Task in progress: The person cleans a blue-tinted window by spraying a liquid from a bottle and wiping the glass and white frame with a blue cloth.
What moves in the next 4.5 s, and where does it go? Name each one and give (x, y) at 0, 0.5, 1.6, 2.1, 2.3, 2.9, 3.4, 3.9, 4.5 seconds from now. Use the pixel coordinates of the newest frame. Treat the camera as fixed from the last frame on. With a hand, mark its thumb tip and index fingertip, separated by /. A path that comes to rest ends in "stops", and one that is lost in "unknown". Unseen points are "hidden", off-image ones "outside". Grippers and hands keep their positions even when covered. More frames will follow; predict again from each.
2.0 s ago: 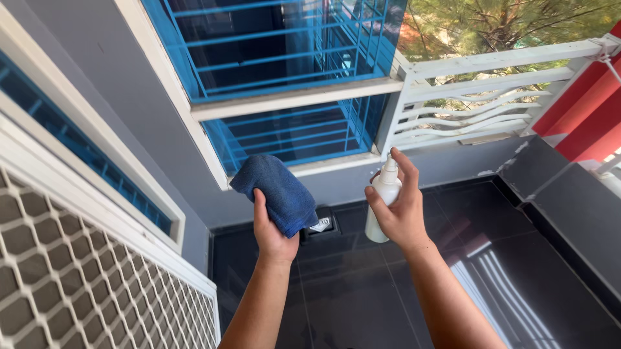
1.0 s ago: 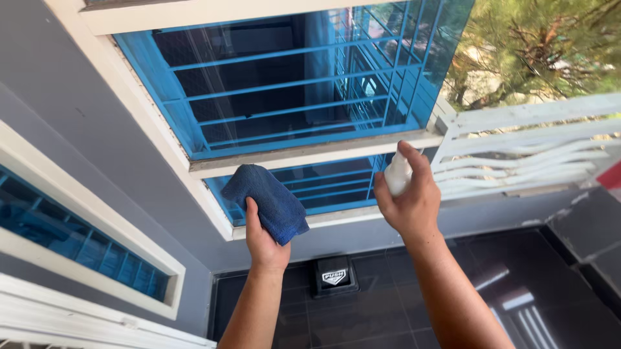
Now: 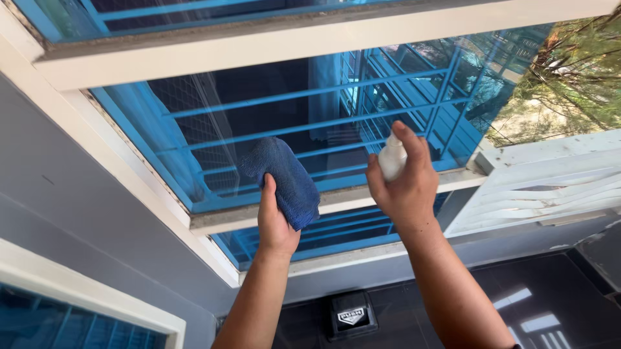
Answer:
blue microfiber cloth: (285, 180) (263, 164) (250, 190) (241, 195) (244, 197) (226, 159) (269, 116) (242, 99) (193, 94)
white spray bottle: (393, 159) (375, 114) (366, 125) (346, 130) (334, 135) (332, 154) (357, 140) (386, 118) (382, 107)
left hand: (265, 179)/(283, 162) (253, 167)/(261, 151) (242, 194)/(248, 179) (235, 199)/(242, 185) (237, 200)/(239, 186) (243, 165)/(232, 155) (304, 131)/(296, 107) (288, 89)/(247, 75) (234, 83)/(205, 68)
right hand: (374, 157)/(402, 125) (357, 112)/(380, 79) (351, 128)/(369, 97) (329, 134)/(346, 102) (321, 138)/(333, 112) (320, 152)/(346, 122) (344, 137)/(375, 106) (373, 119)/(401, 90) (372, 110)/(395, 79)

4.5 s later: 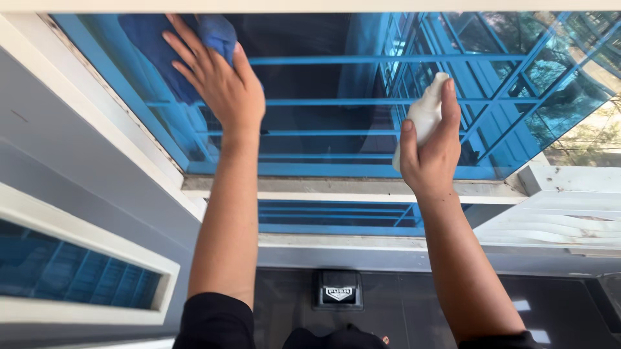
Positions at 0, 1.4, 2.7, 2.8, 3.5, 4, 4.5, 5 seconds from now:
blue microfiber cloth: (177, 50) (400, 58) (416, 48) (383, 48) (194, 48) (144, 57) (327, 53) (253, 48)
white spray bottle: (423, 120) (486, 114) (494, 121) (480, 122) (427, 120) (376, 131) (413, 118) (413, 111)
left hand: (236, 43)/(197, 16) (439, 76)/(436, 34) (448, 76)/(458, 34) (418, 73)/(422, 29) (236, 59)/(222, 31) (176, 44)/(128, 22) (373, 68)/(358, 25) (298, 63)/(290, 21)
right hand: (409, 120)/(454, 87) (472, 109)/(535, 81) (481, 117)/(543, 89) (468, 117)/(526, 89) (414, 117)/(464, 85) (366, 133)/(404, 96) (401, 119)/(453, 78) (402, 112)/(450, 70)

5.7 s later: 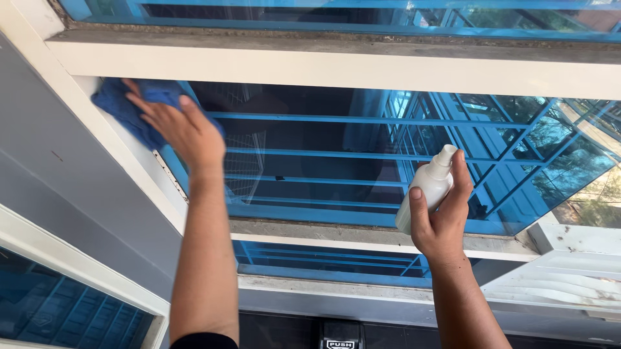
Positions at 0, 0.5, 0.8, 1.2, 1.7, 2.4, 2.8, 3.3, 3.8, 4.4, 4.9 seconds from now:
blue microfiber cloth: (150, 110) (280, 105) (346, 113) (449, 121) (378, 116) (277, 119) (402, 118) (497, 122) (431, 130) (601, 128) outside
white spray bottle: (428, 187) (435, 185) (458, 182) (522, 189) (523, 191) (488, 195) (529, 199) (579, 196) outside outside outside
left hand: (184, 101)/(143, 84) (325, 108)/(293, 79) (386, 121)/(367, 86) (476, 143)/(491, 101) (408, 139)/(411, 101) (321, 119)/(289, 92) (441, 132)/(436, 98) (519, 139)/(540, 100) (469, 145)/(454, 115) outside outside
right hand: (416, 188)/(462, 156) (423, 185)/(468, 154) (446, 179)/(497, 149) (508, 185)/(572, 158) (508, 189)/(569, 160) (473, 194)/(526, 163) (514, 196)/(575, 166) (568, 188)/outside outside outside outside

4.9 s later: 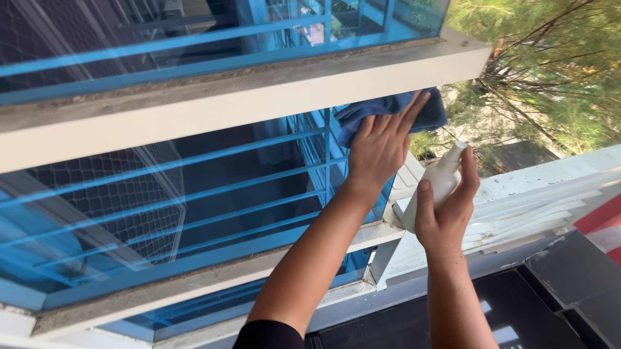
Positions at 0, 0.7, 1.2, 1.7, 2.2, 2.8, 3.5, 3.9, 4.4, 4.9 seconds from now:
blue microfiber cloth: (391, 114) (353, 123) (288, 132) (144, 160) (21, 182) outside outside (133, 156) outside outside
white spray bottle: (436, 185) (450, 183) (381, 176) (330, 191) (287, 210) (250, 218) (227, 219) (240, 217) (268, 216) (266, 232)
left hand: (406, 126)/(424, 91) (387, 139)/(392, 99) (313, 144)/(322, 111) (189, 166)/(176, 134) (83, 188)/(59, 156) outside (50, 164)/outside (175, 167)/(160, 138) (59, 184)/(24, 150) outside
right hand: (426, 182)/(472, 154) (442, 180)/(488, 151) (372, 175)/(409, 146) (321, 192)/(349, 159) (278, 209)/(307, 176) (243, 217)/(268, 181) (221, 217)/(242, 183) (234, 214)/(257, 180) (259, 213)/(289, 180) (257, 233)/(286, 197)

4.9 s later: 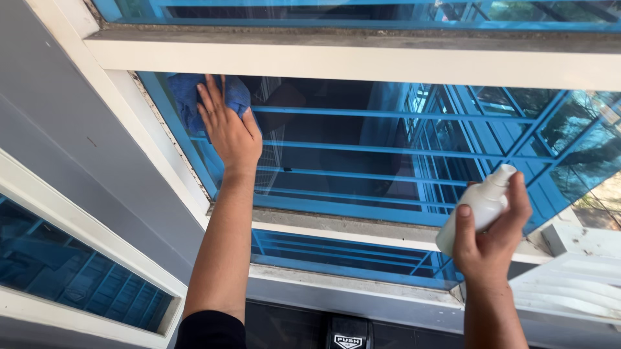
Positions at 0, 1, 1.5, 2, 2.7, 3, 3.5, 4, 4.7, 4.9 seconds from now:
blue microfiber cloth: (209, 98) (239, 199) (261, 222) (305, 235) (316, 252) (305, 242) (340, 158) (471, 165) (362, 146) (310, 142)
white spray bottle: (476, 208) (419, 246) (427, 257) (496, 250) (503, 240) (508, 244) (546, 247) (555, 243) (545, 240) (546, 242)
left hand: (245, 105)/(219, 78) (208, 201)/(226, 179) (235, 221)/(255, 201) (278, 236)/(292, 214) (292, 258)/(303, 234) (300, 247)/(305, 228) (374, 168)/(360, 147) (488, 191)/(504, 160) (393, 163)/(387, 134) (353, 148)/(332, 124)
right hand: (464, 206)/(516, 182) (410, 237)/(452, 205) (413, 246)/(448, 231) (474, 239)/(520, 227) (480, 234)/(526, 217) (486, 235)/(537, 213) (525, 236)/(586, 219) (538, 231)/(603, 215) (523, 230)/(587, 211) (525, 229)/(585, 210)

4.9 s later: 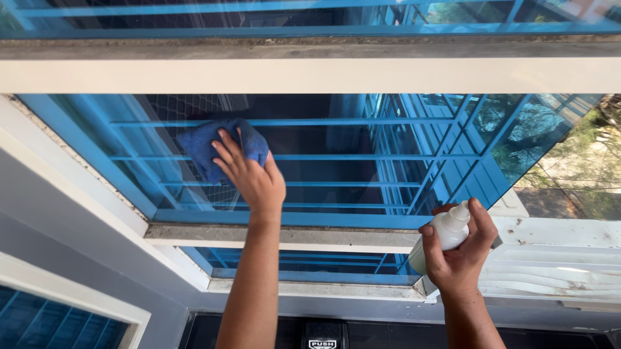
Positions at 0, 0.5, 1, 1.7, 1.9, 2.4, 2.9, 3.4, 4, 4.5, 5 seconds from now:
blue microfiber cloth: (223, 148) (269, 140) (383, 141) (185, 142) (208, 141) (398, 143) (347, 136) (214, 140) (359, 130) (378, 147) (206, 152)
white spray bottle: (443, 235) (460, 236) (480, 245) (458, 240) (460, 243) (480, 250) (467, 248) (457, 243) (473, 251) (469, 252) (445, 249)
left hand: (272, 151)/(245, 128) (313, 139)/(288, 117) (415, 160)/(418, 128) (231, 133)/(196, 118) (247, 133)/(216, 117) (427, 170)/(427, 133) (381, 158)/(379, 126) (263, 134)/(236, 115) (407, 139)/(392, 105) (408, 169)/(415, 140) (251, 159)/(226, 132)
right hand: (428, 223)/(472, 201) (445, 225)/(488, 202) (464, 235)/(515, 214) (444, 230)/(489, 208) (445, 232)/(490, 211) (467, 239)/(519, 219) (455, 239)/(503, 219) (442, 235)/(486, 212) (458, 243)/(506, 220) (456, 241)/(505, 219) (431, 240)/(473, 216)

